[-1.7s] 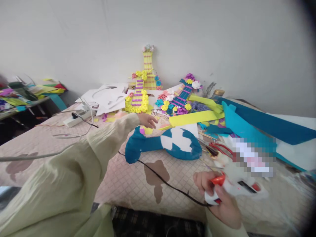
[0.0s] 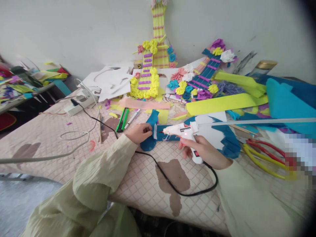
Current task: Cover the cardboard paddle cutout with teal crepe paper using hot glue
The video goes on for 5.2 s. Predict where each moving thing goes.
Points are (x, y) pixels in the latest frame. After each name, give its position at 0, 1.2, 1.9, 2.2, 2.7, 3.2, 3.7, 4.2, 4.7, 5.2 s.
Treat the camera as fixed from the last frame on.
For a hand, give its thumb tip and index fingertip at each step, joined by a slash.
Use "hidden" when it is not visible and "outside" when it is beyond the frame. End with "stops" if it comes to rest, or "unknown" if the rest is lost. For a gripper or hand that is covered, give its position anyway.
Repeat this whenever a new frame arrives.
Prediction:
white hot glue gun: (185, 132) (178, 130) (178, 132) (178, 133) (178, 136) (198, 127) (200, 126) (200, 126) (199, 166) (195, 175)
cardboard paddle cutout with teal crepe paper: (198, 132) (195, 134) (194, 134) (195, 134) (196, 134) (179, 135) (179, 134) (179, 135) (184, 133) (184, 132)
left hand: (151, 132)/(151, 134) (151, 131)/(150, 135) (152, 131)/(150, 135) (152, 131)/(150, 134) (152, 131)/(150, 134) (153, 131)/(153, 134) (156, 138)/(154, 134) (154, 135)/(154, 134) stops
right hand: (180, 140)/(181, 148) (172, 139)/(177, 151) (173, 140)/(178, 153) (174, 142)/(180, 156) (174, 145)/(180, 158) (189, 133)/(189, 146) (192, 132)/(190, 145) (192, 131)/(190, 144) (200, 173)/(183, 178) (262, 195)/(260, 194)

